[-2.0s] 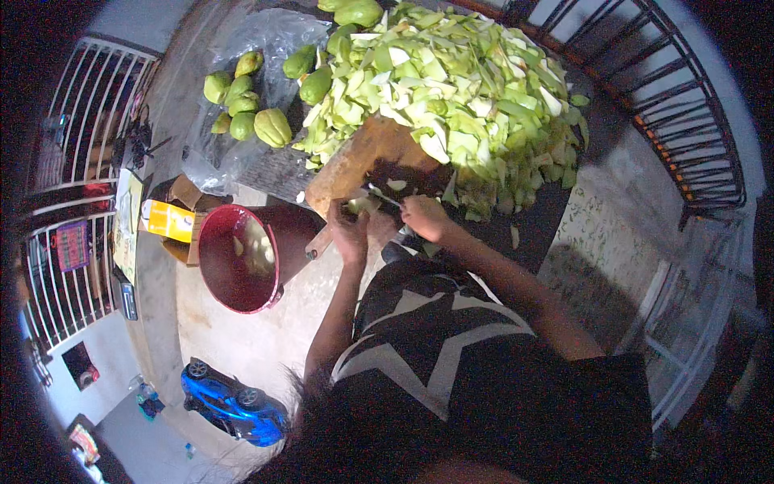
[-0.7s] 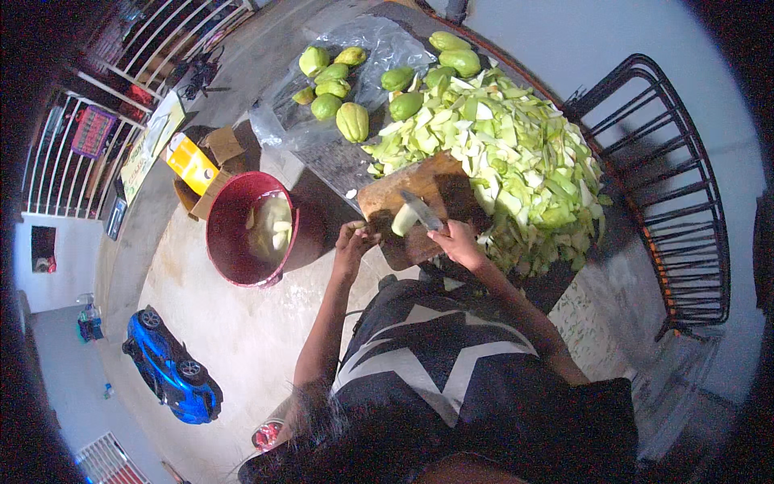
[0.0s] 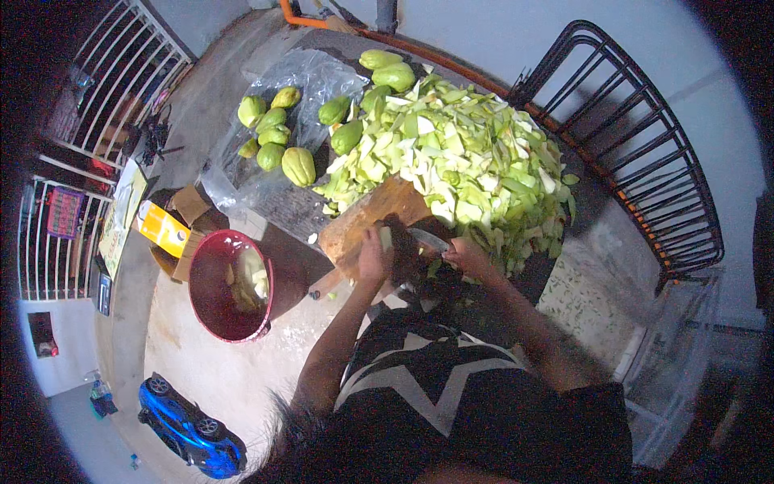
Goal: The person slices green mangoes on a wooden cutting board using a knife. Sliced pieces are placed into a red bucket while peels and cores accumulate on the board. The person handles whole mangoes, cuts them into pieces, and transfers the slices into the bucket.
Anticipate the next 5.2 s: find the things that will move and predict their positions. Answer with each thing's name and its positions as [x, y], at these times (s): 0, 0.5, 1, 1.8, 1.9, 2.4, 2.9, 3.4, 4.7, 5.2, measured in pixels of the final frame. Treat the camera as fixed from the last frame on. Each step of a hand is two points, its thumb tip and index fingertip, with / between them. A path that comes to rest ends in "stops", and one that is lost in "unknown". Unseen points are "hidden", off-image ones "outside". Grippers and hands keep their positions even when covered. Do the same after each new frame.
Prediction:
kitchen knife: [433, 242] [426, 150] [464, 136] [394, 238] [396, 239] [392, 239] stops
peeled pale mango piece: [386, 240] [257, 297] [223, 284] hidden hidden hidden hidden hidden hidden hidden
round green mango: [271, 156] [271, 156] [271, 156] [276, 155] [279, 151] [332, 144] [337, 178] [337, 178] [337, 178] [335, 167]
light green mango: [275, 136] [275, 136] [275, 136] [275, 136] [275, 136] [275, 136] [276, 134] [321, 142] stops
tapered green mango: [271, 120] [271, 120] [271, 120] [271, 120] [271, 120] [271, 120] [271, 120] [293, 111] [317, 104] [302, 126]
left hand: [390, 250]/[376, 227] [268, 301]/[258, 294] [235, 283]/[218, 289] [291, 159]/[266, 156] [294, 154]/[266, 152] [341, 159]/[322, 137] [294, 125]/[267, 115] [309, 119]/[284, 110] [328, 113]/[302, 110] [347, 171]/[342, 146]
right hand: [443, 257]/[454, 254] [434, 157]/[438, 155] [460, 152]/[469, 148] [396, 250]/[408, 250] stops

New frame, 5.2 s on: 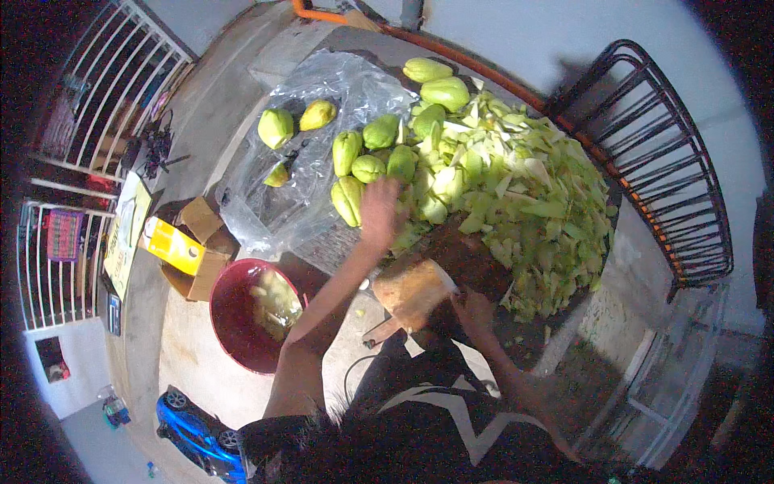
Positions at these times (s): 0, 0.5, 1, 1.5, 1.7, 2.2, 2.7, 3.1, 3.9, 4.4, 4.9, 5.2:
kitchen knife: [446, 282] [447, 283] [444, 283] [448, 286] [446, 291] [444, 284] [449, 286] [449, 291] [474, 273] [463, 291] [472, 291] [451, 284]
large ridged yellow-green mango: [348, 200] [348, 200] [348, 200] [348, 200] [348, 200] [348, 200] [348, 200] [350, 195] [435, 300] stops
round green mango: [387, 203] [394, 204] [294, 155] [308, 155] stops
oval green mango: [428, 121] [428, 121] [428, 121] [428, 121] [427, 117] [426, 139] [400, 167] stops
left hand: [400, 207]/[394, 179] [408, 224]/[404, 191] [309, 162]/[290, 147] [412, 125]/[408, 108] [432, 127]/[418, 111] [437, 160]/[408, 129] [404, 191]/[383, 165] [366, 192]/[331, 175] [439, 304]/[414, 283] [442, 310]/[420, 285] stops
right hand: [451, 296]/[460, 292] [451, 296]/[464, 288] [450, 297]/[459, 290] [453, 298]/[463, 296] [449, 300]/[457, 297] [451, 298]/[460, 291] [451, 298]/[464, 291] [451, 297]/[460, 288] [474, 290]/[482, 294] [469, 307]/[482, 304] [468, 315]/[478, 313] [459, 301]/[465, 295]

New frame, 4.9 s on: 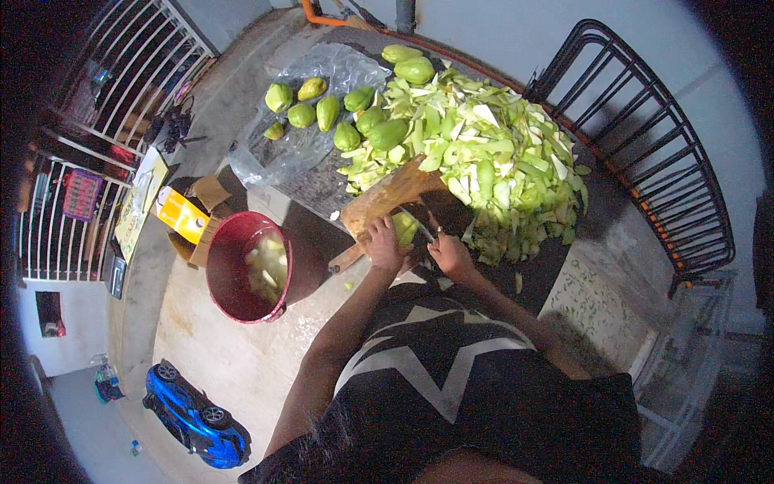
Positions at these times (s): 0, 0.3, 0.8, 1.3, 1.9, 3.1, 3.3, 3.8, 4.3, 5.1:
kitchen knife: [431, 221] [415, 221] [430, 220] [424, 212] [405, 227] [410, 214] [402, 230] [394, 233] [389, 219] [395, 226]
right hand: [427, 244]/[438, 245] [422, 237]/[429, 234] [433, 233]/[441, 236] [429, 228]/[439, 226] [420, 240]/[429, 236] [420, 228]/[426, 227] [418, 242]/[426, 238] [414, 250]/[418, 244] [409, 235]/[411, 236] [413, 243]/[416, 241]

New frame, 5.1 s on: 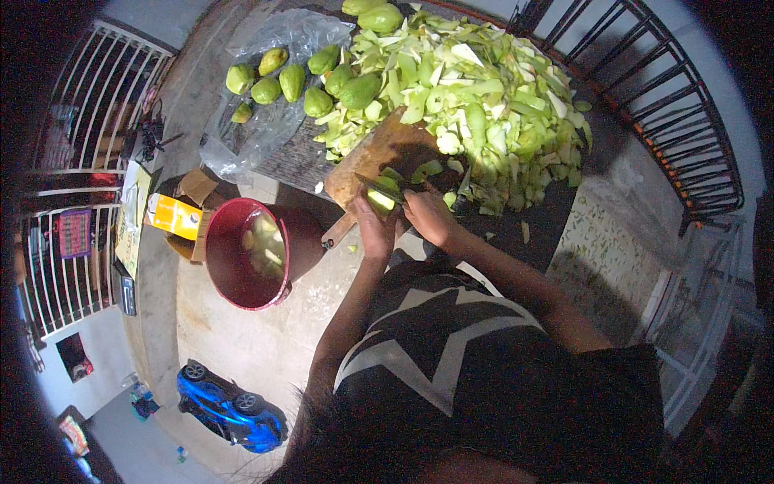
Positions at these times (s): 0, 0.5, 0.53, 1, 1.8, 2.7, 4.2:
kitchen knife: [383, 190] [377, 182] [380, 181] [399, 171] [392, 204] [394, 176] [391, 176]
right hand: [405, 205]/[409, 202] [400, 195]/[401, 193] [402, 194]/[402, 192] [409, 189]/[416, 188] [422, 219]/[423, 206] [404, 185]/[407, 182] [406, 190]/[411, 185]

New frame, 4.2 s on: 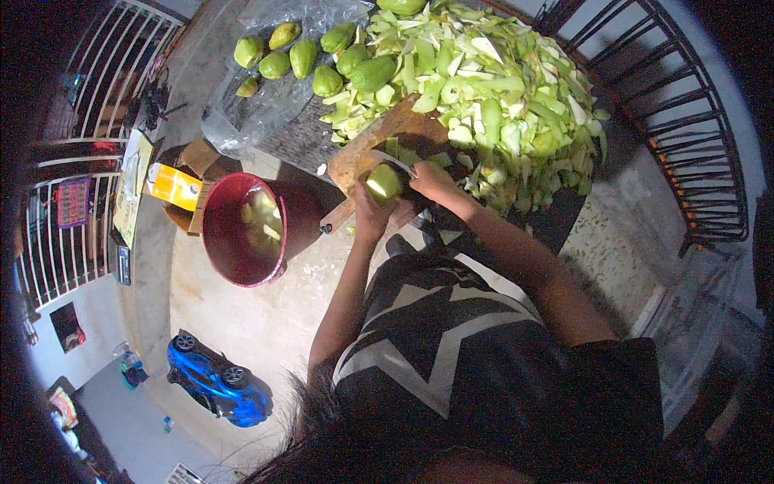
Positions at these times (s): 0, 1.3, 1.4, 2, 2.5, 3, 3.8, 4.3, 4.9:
kitchen knife: [397, 163] [386, 173] [384, 169] [399, 170] [405, 176] [399, 182] [417, 183] [422, 176] [417, 182]
large ridged yellow-green mango: [383, 183] [385, 179] [385, 180] [382, 188] [383, 190] [379, 188] [399, 177] [411, 177] [393, 184]
left hand: [397, 199]/[368, 173] [397, 187]/[373, 174] [398, 188]/[372, 173] [392, 199]/[364, 181] [393, 203]/[365, 183] [393, 199]/[363, 184] [413, 188]/[387, 168] [424, 191]/[395, 168] [413, 193]/[377, 172]
right hand: [411, 180]/[416, 175] [412, 182]/[413, 181] [410, 177]/[412, 176] [420, 186]/[425, 182] [420, 191]/[425, 188] [414, 200]/[419, 196] [443, 202]/[449, 196] [444, 198]/[448, 187] [442, 200]/[448, 196]

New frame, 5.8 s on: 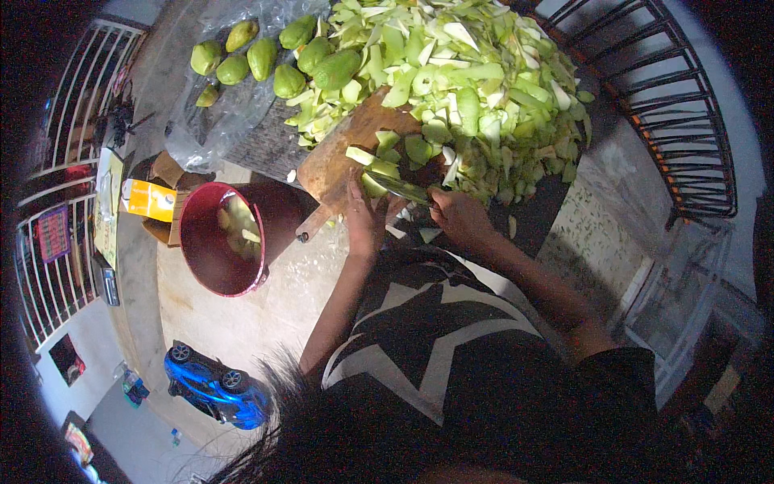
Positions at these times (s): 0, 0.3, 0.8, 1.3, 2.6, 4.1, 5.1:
kitchen knife: [403, 190] [401, 182] [403, 195] [404, 197] [378, 171] [397, 180] [407, 191]
large ridged yellow-green mango: [380, 178] [379, 174] [380, 179] [381, 180] [375, 184] [371, 194] [386, 179]
left hand: [387, 194]/[357, 171] [388, 191]/[358, 166] [374, 189]/[359, 178] [377, 194]/[357, 176] [387, 191]/[370, 180] [364, 190]/[364, 184] [400, 194]/[375, 169]
right hand: [434, 210]/[436, 201] [433, 200]/[436, 191] [435, 216]/[437, 204] [436, 217]/[439, 207] [406, 192]/[404, 182] [414, 199]/[419, 193] [436, 210]/[433, 194]

